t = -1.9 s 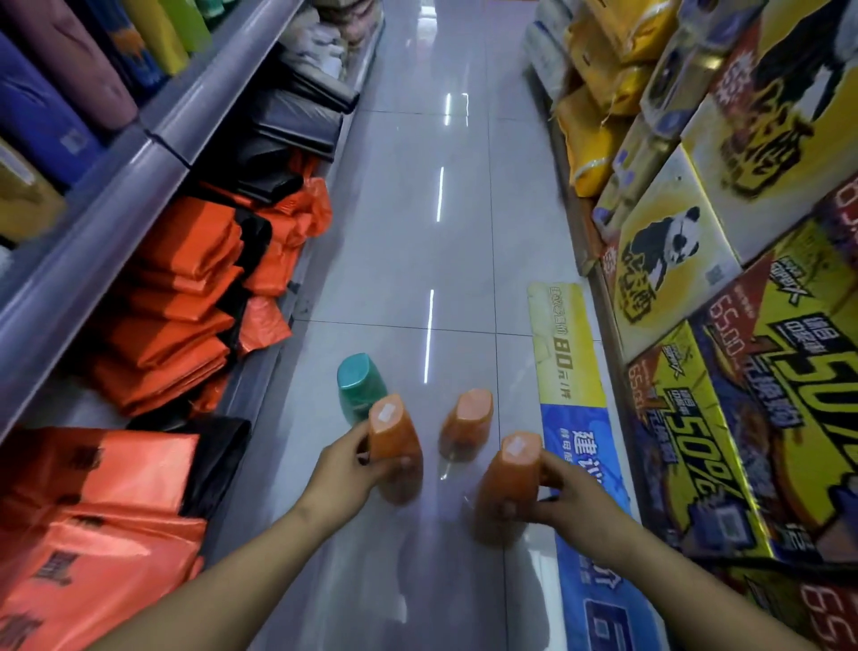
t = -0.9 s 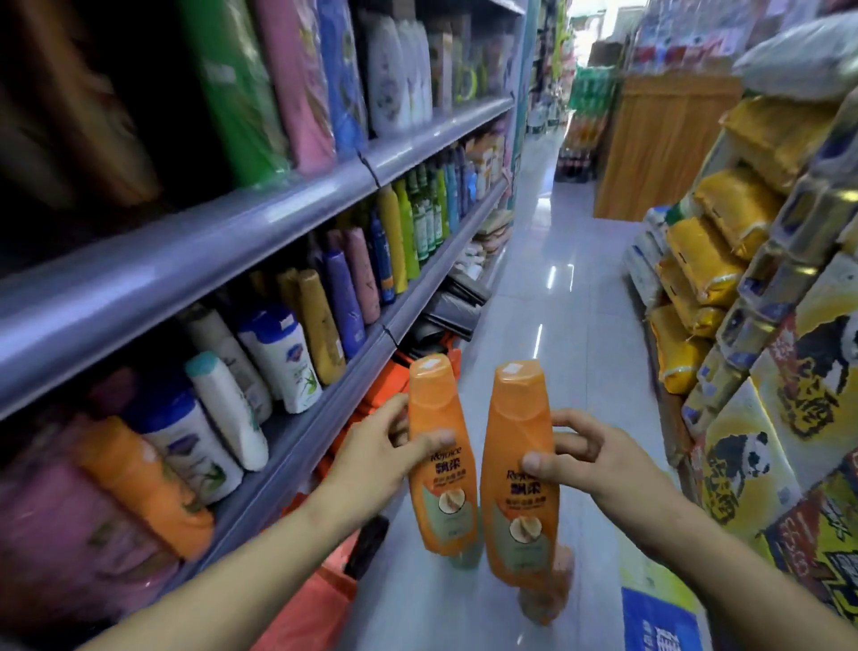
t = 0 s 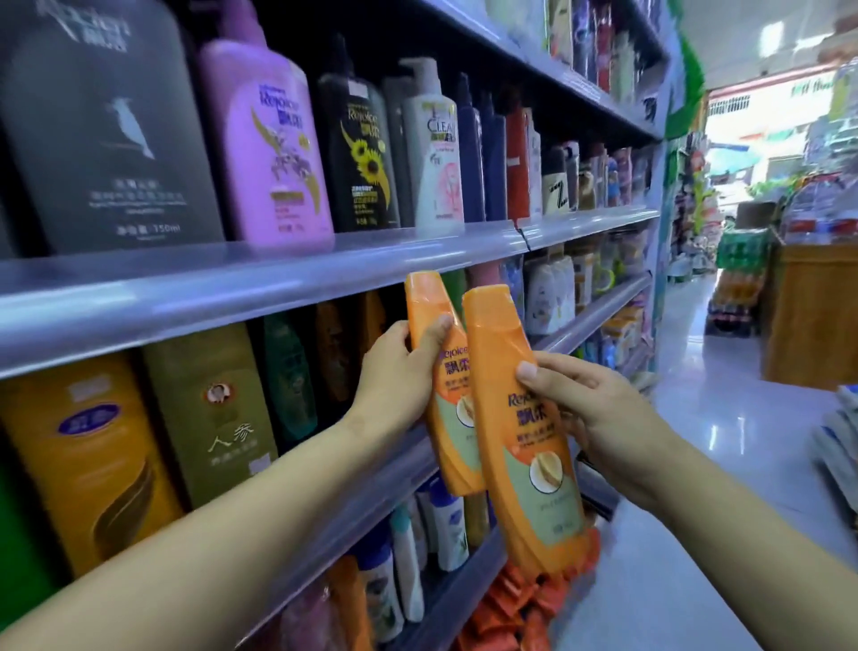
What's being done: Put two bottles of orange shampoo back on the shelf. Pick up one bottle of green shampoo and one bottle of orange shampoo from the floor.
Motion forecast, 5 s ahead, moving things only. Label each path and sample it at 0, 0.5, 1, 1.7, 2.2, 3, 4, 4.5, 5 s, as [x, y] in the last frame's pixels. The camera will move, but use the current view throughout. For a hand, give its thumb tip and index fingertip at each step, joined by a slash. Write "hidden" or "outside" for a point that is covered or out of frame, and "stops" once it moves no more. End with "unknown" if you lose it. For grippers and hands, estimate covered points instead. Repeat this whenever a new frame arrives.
orange shampoo bottle: [448, 385] [424, 367] [398, 350] [392, 347] [378, 334] [363, 327] [382, 341] [396, 351] [396, 351]
orange shampoo bottle: [524, 430] [504, 426] [484, 408] [440, 368] [415, 347] [400, 351] [393, 347] stops
left hand: [449, 313]/[447, 339] [410, 299]/[387, 308] [402, 306]/[393, 302] [394, 324]/[370, 304] [372, 337]/[365, 313] [364, 327]/[358, 314] [358, 328]/[345, 329] [581, 386]/[567, 359] [684, 555]/[670, 506]
right hand: [524, 372]/[498, 367] [497, 372]/[479, 382] [482, 356]/[463, 367] [432, 324]/[426, 336] [411, 300]/[404, 296] [400, 324]/[391, 311] [452, 340]/[456, 324] [678, 361]/[669, 323] [803, 608]/[814, 547]

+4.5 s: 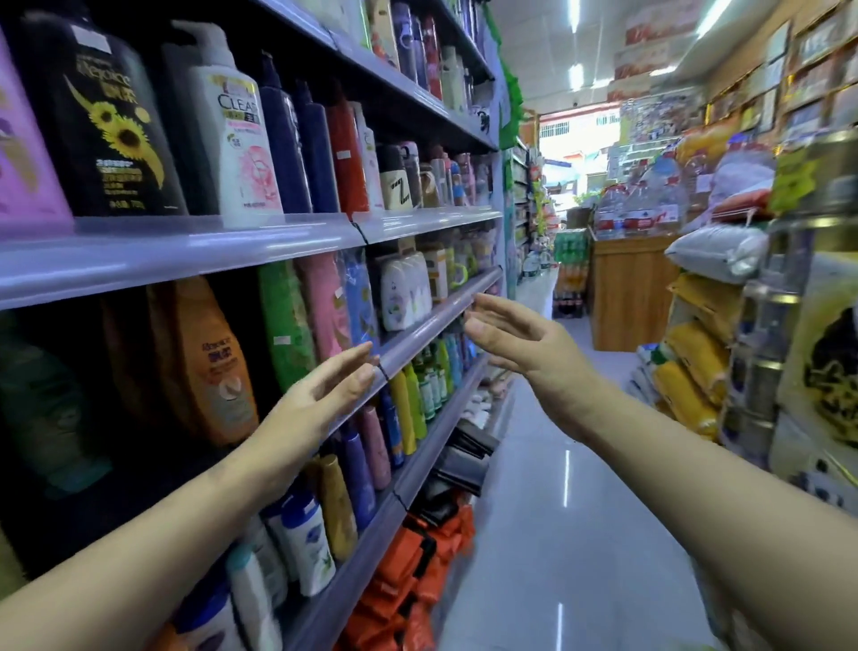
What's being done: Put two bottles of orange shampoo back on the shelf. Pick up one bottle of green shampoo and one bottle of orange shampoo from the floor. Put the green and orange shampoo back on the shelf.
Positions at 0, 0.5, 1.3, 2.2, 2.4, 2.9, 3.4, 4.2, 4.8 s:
green shampoo bottle: hidden outside outside outside outside [429, 537] [334, 412] [174, 371] [161, 375]
orange shampoo bottle with price sticker: hidden outside outside outside outside [520, 535] [432, 408] [279, 355] [240, 341]
left hand: [380, 367]/[381, 344] [509, 511]/[500, 469] outside outside outside/[489, 640] [435, 485]/[445, 482] [353, 379]/[355, 372] [174, 322]/[166, 327] [126, 320]/[111, 319]
right hand: [469, 330]/[468, 298] [592, 530]/[602, 476] outside outside outside [523, 501]/[522, 493] [432, 382]/[433, 375] [265, 306]/[258, 328] [242, 303]/[229, 296]

